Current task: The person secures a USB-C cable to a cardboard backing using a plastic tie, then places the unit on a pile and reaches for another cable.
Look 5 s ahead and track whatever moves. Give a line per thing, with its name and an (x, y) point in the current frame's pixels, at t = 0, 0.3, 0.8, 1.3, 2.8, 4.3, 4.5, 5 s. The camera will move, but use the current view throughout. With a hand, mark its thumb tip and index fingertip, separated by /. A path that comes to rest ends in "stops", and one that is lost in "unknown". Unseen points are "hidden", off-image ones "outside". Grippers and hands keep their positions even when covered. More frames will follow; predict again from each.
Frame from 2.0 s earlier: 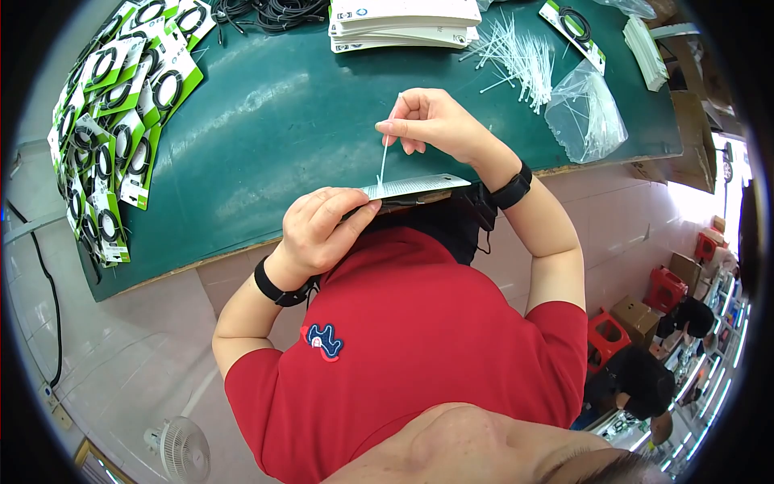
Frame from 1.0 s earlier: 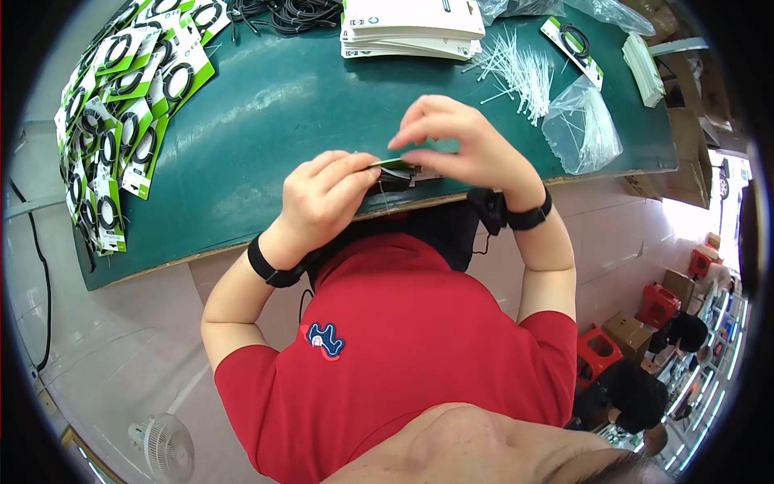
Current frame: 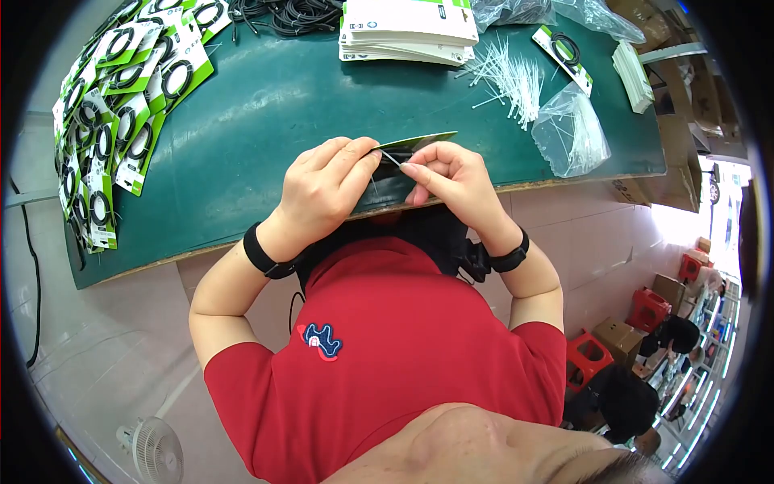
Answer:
green and white backing card: (402, 144) (407, 146) (391, 186) (399, 186) (396, 223) (424, 180) (428, 181) (420, 180)
coiled black USB-C cable: (389, 169) (394, 168) (385, 187) (393, 187) (401, 224) (403, 190) (411, 197) (407, 187)
white zip tie: (394, 161) (399, 177) (403, 174) (408, 182) (393, 188) (379, 162) (387, 174) (381, 166)
left hand: (361, 171)/(372, 153) (373, 167)/(380, 153) (375, 172)/(374, 162) (386, 169)/(389, 149) (391, 197)/(388, 180) (378, 172)/(379, 145) (381, 184)/(388, 159) (383, 180)/(392, 163)
right hand: (408, 170)/(404, 167) (405, 181)/(406, 176) (415, 187)/(408, 193) (412, 195)/(408, 194) (402, 199)/(404, 194) (413, 170)/(400, 136) (423, 179)/(410, 146) (415, 172)/(405, 148)

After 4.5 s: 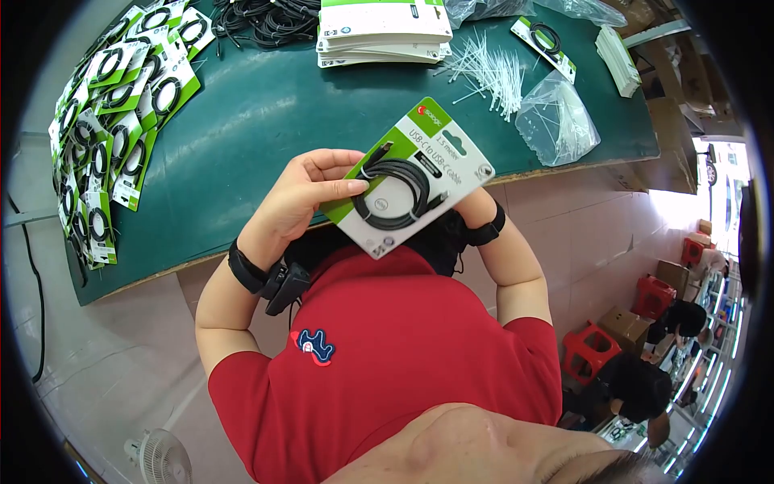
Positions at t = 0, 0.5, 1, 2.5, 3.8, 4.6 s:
green and white backing card: (406, 177) (399, 176) (365, 160) (367, 166) (371, 152) (373, 150)
coiled black USB-C cable: (391, 194) (386, 185) (365, 165) (363, 169) (369, 155) (372, 153)
white zip tie: (365, 173) (360, 166) (342, 167) hidden hidden hidden
left hand: (359, 182)/(366, 158) (362, 179)/(371, 162) (345, 170)/(329, 144) (356, 198)/(352, 176) (360, 192)/(360, 182) (357, 190)/(364, 179)
right hand: (402, 175)/(387, 144) (394, 170)/(383, 147) (380, 145)/(375, 128) (381, 188)/(379, 182) (394, 179)/(387, 171) (404, 180)/(391, 169)

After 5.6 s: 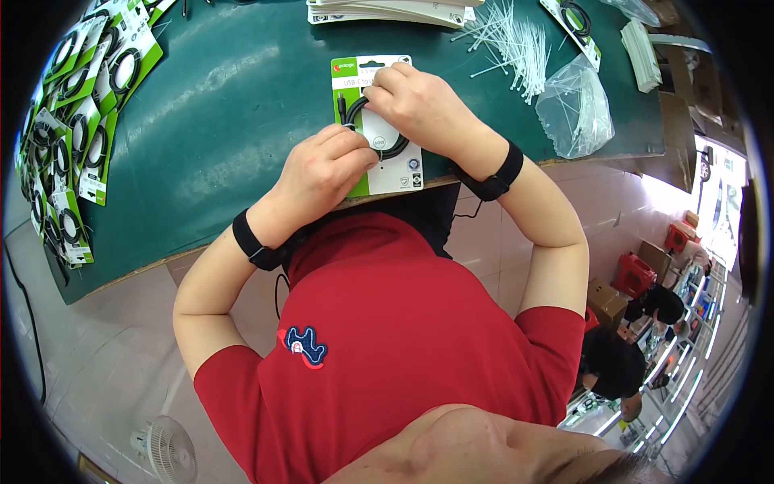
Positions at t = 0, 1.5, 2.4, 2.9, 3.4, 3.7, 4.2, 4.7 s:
green and white backing card: (376, 126) (379, 126) (382, 124) (382, 126) (379, 128) (378, 134) (390, 94) (349, 139)
coiled black USB-C cable: (377, 131) (381, 128) (385, 124) (386, 126) (381, 128) (380, 132) (382, 107) (347, 153)
white zip tie: (348, 126) hidden hidden hidden hidden hidden (345, 103) (308, 158)
left hand: (363, 166)/(370, 159) (373, 163)/(371, 142) (370, 156)/(378, 117) (379, 165)/(379, 150) (374, 164)/(376, 150) (373, 169)/(376, 156) (369, 147)/(340, 113) (357, 194)/(351, 156)
right hand: (377, 108)/(380, 93) (408, 156)/(399, 139) (407, 148)/(399, 103) (411, 158)/(403, 147) (422, 153)/(420, 137) (420, 147)/(424, 148) (410, 135)/(400, 133) (478, 84)/(471, 78)

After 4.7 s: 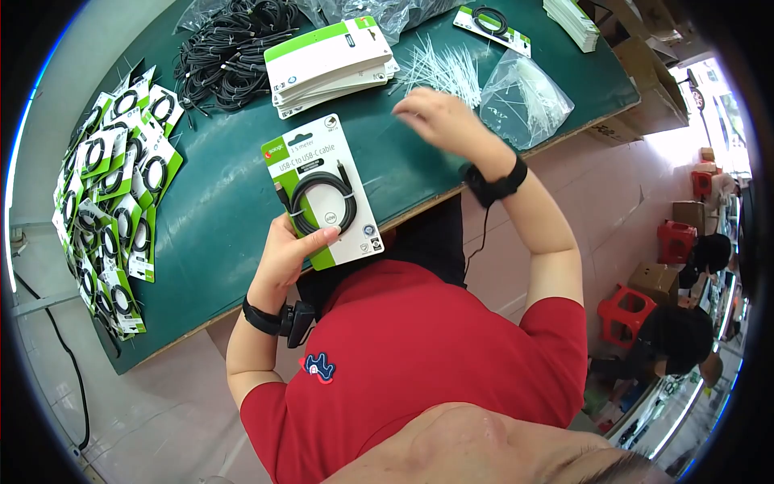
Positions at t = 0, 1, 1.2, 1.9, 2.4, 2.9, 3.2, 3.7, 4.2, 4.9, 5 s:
green and white backing card: (322, 194) (334, 247) (345, 279) (378, 302) (378, 301) (375, 299) (354, 280) (276, 169) (282, 163) (287, 173) (286, 176)
coiled black USB-C cable: (323, 204) (341, 258) hidden hidden hidden hidden hidden (287, 179) (278, 169) (282, 185) (281, 188)
white zip tie: (296, 214) (345, 226) (336, 236) (363, 283) (363, 282) (357, 280) (334, 240) (275, 199) (269, 193) hidden hidden
white zip tie: hidden (424, 80) (420, 124) (362, 180) (366, 177) (361, 180) (362, 170) (366, 161) (375, 183) (378, 197) (379, 197)
left hand: (335, 231)/(330, 207) (356, 274)/(357, 249) (356, 269)/(356, 249) (359, 273)/(366, 264) (361, 270)/(369, 264) (361, 268)/(367, 259) (363, 254)/(361, 226) (303, 191)/(312, 175) (290, 181)/(310, 167) (295, 202)/(322, 182) (294, 204)/(322, 183)
right hand: (406, 121)/(402, 119) (425, 73)/(425, 76) (414, 85)/(412, 89) (358, 173)/(361, 169) (362, 171)/(365, 168) (357, 177)/(362, 176) (357, 169)/(362, 173) (364, 167)/(364, 174) (361, 193)/(357, 189) (361, 210)/(358, 206) (362, 210)/(359, 207)

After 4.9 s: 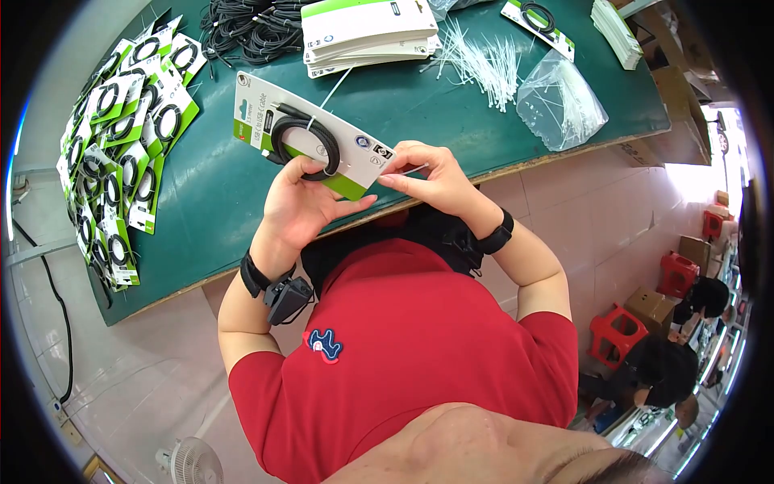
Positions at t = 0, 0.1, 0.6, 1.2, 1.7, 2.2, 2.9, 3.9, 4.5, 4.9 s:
green and white backing card: (312, 133) (310, 135) (315, 132) (322, 126) (323, 135) (323, 140) (320, 139) (350, 131) (329, 129) (344, 117)
coiled black USB-C cable: (305, 145) (303, 148) (308, 144) (321, 137) (315, 141) (311, 150) (310, 147) (343, 136) (338, 139) (352, 132)
white zip tie: hidden hidden hidden hidden hidden hidden hidden (318, 150) (314, 156) (341, 165)
white zip tie: (406, 172) (407, 172) (406, 173) hidden hidden hidden (389, 208) hidden (377, 188) (363, 181)
left hand: (317, 164)/(347, 148) (315, 166)/(347, 148) (320, 163)/(349, 147) (323, 157)/(343, 141) (317, 159)/(343, 140) (315, 170)/(340, 149) (321, 165)/(336, 150) (337, 155)/(355, 141) (339, 156)/(347, 149) (357, 165)/(351, 146)
right hand: (386, 183)/(383, 178) (387, 183)/(384, 179) (382, 185)/(378, 181) (377, 189)/(370, 167) (370, 188)/(366, 173) (375, 193)/(371, 186) (374, 184)/(366, 180) (392, 171)/(382, 154) (412, 128)/(409, 111) (362, 143)/(362, 131)

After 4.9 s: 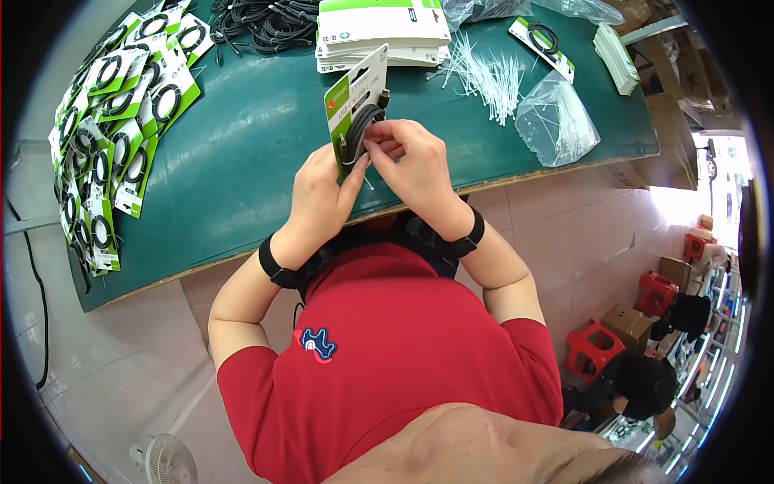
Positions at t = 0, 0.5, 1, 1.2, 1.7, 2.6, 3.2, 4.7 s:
green and white backing card: (356, 114) (363, 109) (366, 103) (356, 105) (352, 111) (406, 148) (351, 125) (348, 126)
white zip tie: (347, 161) (351, 157) (352, 156) (342, 148) (333, 142) (357, 131) (333, 144) (331, 143)
white zip tie: (368, 179) (367, 181) (362, 175) (359, 173) (384, 146) (398, 195) (391, 168) (381, 153)
left hand: (364, 163)/(359, 144) (365, 160)/(362, 147) (364, 155)/(359, 143) (361, 154)/(357, 141) (356, 150)/(364, 141) (355, 171)/(365, 146) (358, 150)/(366, 149) (356, 148)/(363, 146)
right hand: (370, 142)/(371, 130) (373, 143)/(373, 131) (369, 138)/(369, 126) (370, 139)/(370, 126) (393, 145)/(394, 142) (393, 174)/(387, 168) (394, 175)/(391, 173) (387, 161)/(389, 157)

